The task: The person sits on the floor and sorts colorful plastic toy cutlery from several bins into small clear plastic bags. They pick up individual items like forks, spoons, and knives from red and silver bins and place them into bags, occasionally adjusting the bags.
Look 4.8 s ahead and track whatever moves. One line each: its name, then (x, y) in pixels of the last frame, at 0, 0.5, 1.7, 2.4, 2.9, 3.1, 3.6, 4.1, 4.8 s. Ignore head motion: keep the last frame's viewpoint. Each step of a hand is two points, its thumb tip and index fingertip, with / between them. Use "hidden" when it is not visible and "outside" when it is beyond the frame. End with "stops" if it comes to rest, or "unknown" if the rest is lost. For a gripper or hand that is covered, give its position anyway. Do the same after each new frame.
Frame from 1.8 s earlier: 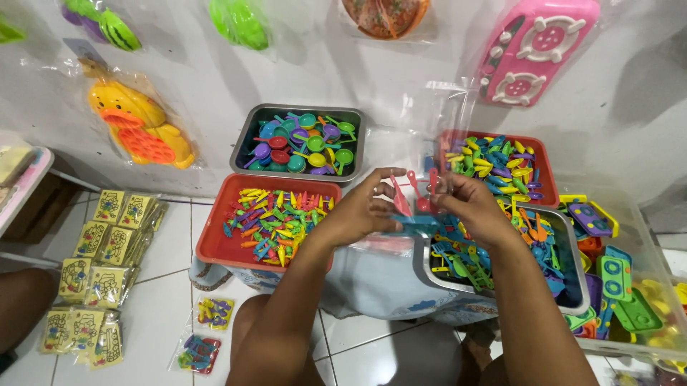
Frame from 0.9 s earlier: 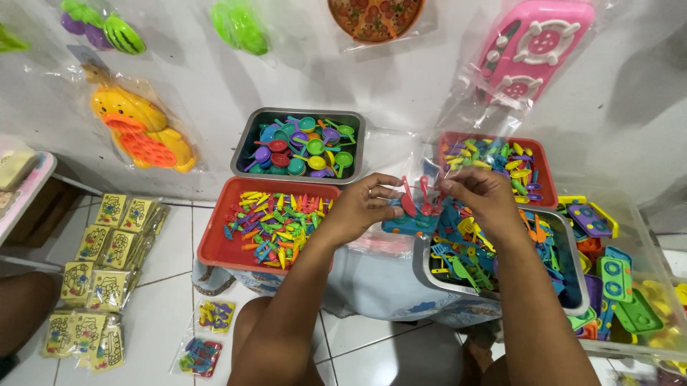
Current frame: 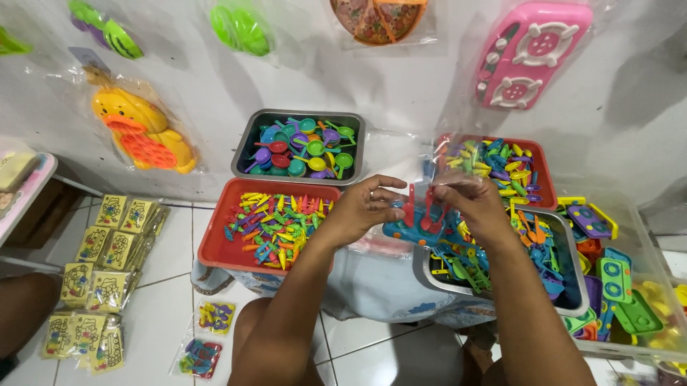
clear plastic bag with teal toy stove and red utensils: (423, 208) (422, 209) (423, 196) (421, 195) (419, 192) (420, 192) (417, 195) (413, 190) (411, 189)
left hand: (402, 218)/(404, 185) (399, 213)/(400, 182) (418, 231)/(408, 177) (409, 218)/(413, 179) (411, 213)/(408, 173) (405, 213)/(404, 170) (408, 215)/(408, 170) (396, 192)/(400, 169) (413, 215)/(399, 169)
right hand: (437, 190)/(434, 185) (425, 208)/(429, 203) (431, 193)/(433, 181) (422, 186)/(423, 181) (427, 167)/(433, 168) (433, 177)/(437, 180) (409, 189)/(420, 181) (418, 181)/(423, 180) (412, 193)/(419, 186)

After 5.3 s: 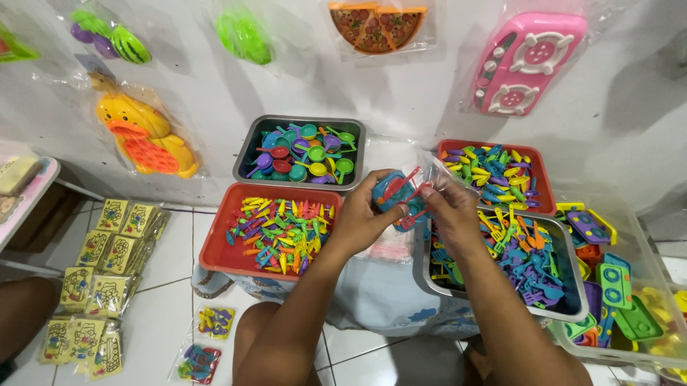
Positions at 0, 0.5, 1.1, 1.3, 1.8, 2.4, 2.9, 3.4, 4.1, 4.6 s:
clear plastic bag with teal toy stove and red utensils: (409, 193) (404, 189) (422, 208) (423, 216) (424, 209) (412, 214) (409, 214) (375, 203) (372, 210) (394, 240)
left hand: (405, 211)/(398, 177) (402, 203)/(388, 171) (414, 240)/(408, 202) (414, 249)/(414, 224) (410, 211)/(417, 211) (408, 227)/(410, 219) (402, 222)/(405, 207) (376, 185)/(381, 172) (381, 186)/(386, 185) (394, 202)/(401, 188)
right hand: (416, 188)/(421, 193) (422, 193)/(425, 184) (456, 181)/(451, 168) (463, 182)/(452, 169) (442, 185)/(435, 173) (428, 185)/(422, 177) (436, 186)/(429, 173) (433, 189)/(420, 180) (504, 221)/(502, 216) (402, 252)/(401, 242)

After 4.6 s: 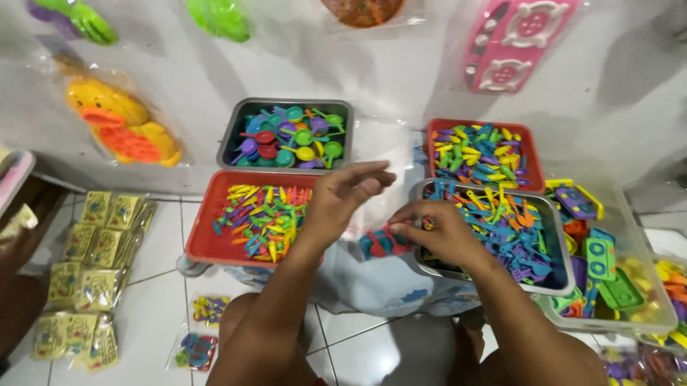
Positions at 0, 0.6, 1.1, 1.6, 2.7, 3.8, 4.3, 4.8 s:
clear plastic bag with teal toy stove and red utensils: (382, 220) (363, 200) (363, 195) (363, 190) (427, 177) (424, 189) (418, 204) (413, 191)
small yellow toy pot: hidden hidden hidden (660, 261) (524, 145) (458, 169) (446, 174) (417, 163)
left hand: (380, 181)/(388, 167) (340, 155)/(336, 148) unknown
right hand: (391, 232)/(390, 222) (489, 223)/(493, 189) (653, 261)/(658, 250) (649, 261)/(661, 255) (530, 147)/(548, 132) (473, 173)/(470, 165) (464, 180)/(456, 171) (436, 185)/(451, 137)

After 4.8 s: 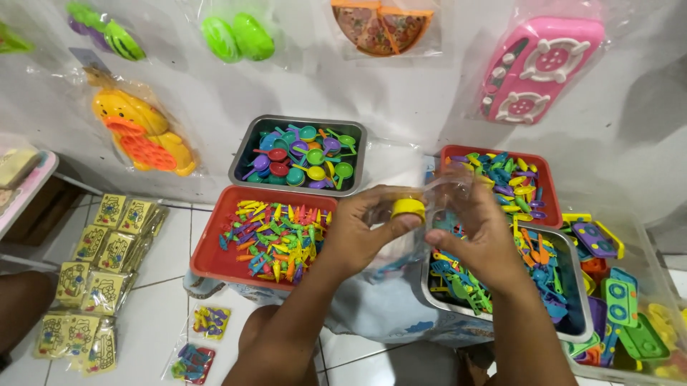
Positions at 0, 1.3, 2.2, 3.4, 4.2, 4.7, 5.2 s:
clear plastic bag with teal toy stove and red utensils: (403, 238) (386, 241) (385, 235) (420, 209) (173, 192) (164, 182) (200, 164)
small yellow toy pot: (408, 209) (385, 229) (391, 257) (429, 232) (176, 179) (178, 180) (219, 171)
small red toy frying pan: (279, 168) (279, 168) (279, 168) (279, 168) (279, 168) (274, 166) (303, 150)
left hand: (418, 221)/(418, 194) (401, 202)/(405, 190) (399, 196)/(402, 185) (415, 247)/(419, 221) (168, 194)/(171, 188) (173, 198)/(174, 183) (216, 185)/(218, 175)
right hand: (427, 234)/(446, 184) (392, 245)/(399, 225) (390, 273)/(388, 234) (435, 221)/(429, 216) (300, 182)/(301, 166) (286, 166)/(270, 162) (307, 152)/(301, 148)

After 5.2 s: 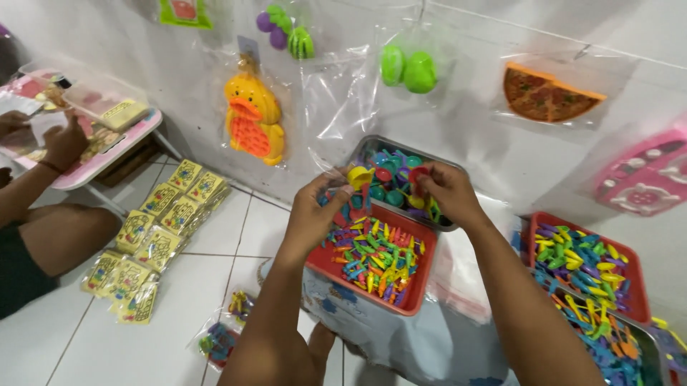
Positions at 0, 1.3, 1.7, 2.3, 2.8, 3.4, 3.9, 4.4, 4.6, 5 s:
clear plastic bag with teal toy stove and red utensils: (346, 166) (518, 278) (529, 255) (536, 283) (533, 280) (541, 290) (541, 292) (545, 293) (549, 294) (552, 293)
small yellow toy pot: (360, 177) (551, 263) (539, 266) (537, 290) (533, 288) (534, 308) (532, 307) (536, 307) stops
small red toy frying pan: (419, 177) (545, 266) (585, 258) (557, 269) (626, 261) (606, 269) (594, 280) (592, 289) (586, 290) (584, 292)
left hand: (356, 188)/(354, 180) (531, 266)/(525, 251) (535, 275)/(534, 246) (530, 293)/(527, 265) (528, 259)/(538, 256) (547, 281)/(549, 271) (546, 280)/(545, 272) (549, 283)/(549, 274) (551, 287)/(552, 274) (556, 291)/(561, 274)
right hand: (415, 179)/(410, 174) (559, 280)/(561, 268) (626, 271)/(631, 267) (590, 272)/(592, 266) (660, 276)/(668, 273) (641, 281)/(651, 281) (626, 294)/(636, 285) (621, 292)/(624, 285) (617, 286)/(623, 283) (604, 291)/(605, 282)

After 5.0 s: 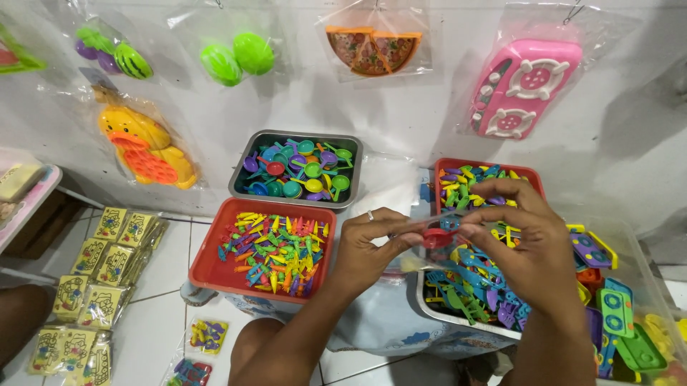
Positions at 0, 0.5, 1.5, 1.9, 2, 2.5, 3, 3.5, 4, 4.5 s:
clear plastic bag with teal toy stove and red utensils: (419, 244) (396, 231) (383, 236) (403, 226) (407, 224) (408, 230) (409, 222) (402, 217) (391, 209) (384, 196)
small yellow toy pot: (410, 264) (405, 252) (399, 249) (424, 232) (422, 228) (422, 237) (423, 230) (418, 224) (406, 213) (402, 216)
small red toy frying pan: (437, 236) (392, 212) (380, 244) (404, 213) (402, 211) (399, 220) (398, 218) (391, 218) (375, 214) (369, 216)
left hand: (421, 241)/(422, 224) (402, 211)/(402, 195) (402, 208)/(399, 182) (404, 230)/(408, 212) (404, 226)/(405, 211) (408, 235)/(410, 213) (404, 230)/(405, 204) (404, 233)/(405, 206) (390, 220)/(391, 198) (385, 224)/(384, 195)
right hand: (462, 229)/(462, 219) (410, 238)/(425, 191) (388, 248)/(391, 236) (416, 215)/(423, 201) (421, 214)/(423, 202) (424, 223)/(421, 218) (427, 216)/(431, 209) (414, 219)/(418, 206) (395, 248)/(396, 209) (392, 238)/(390, 221)

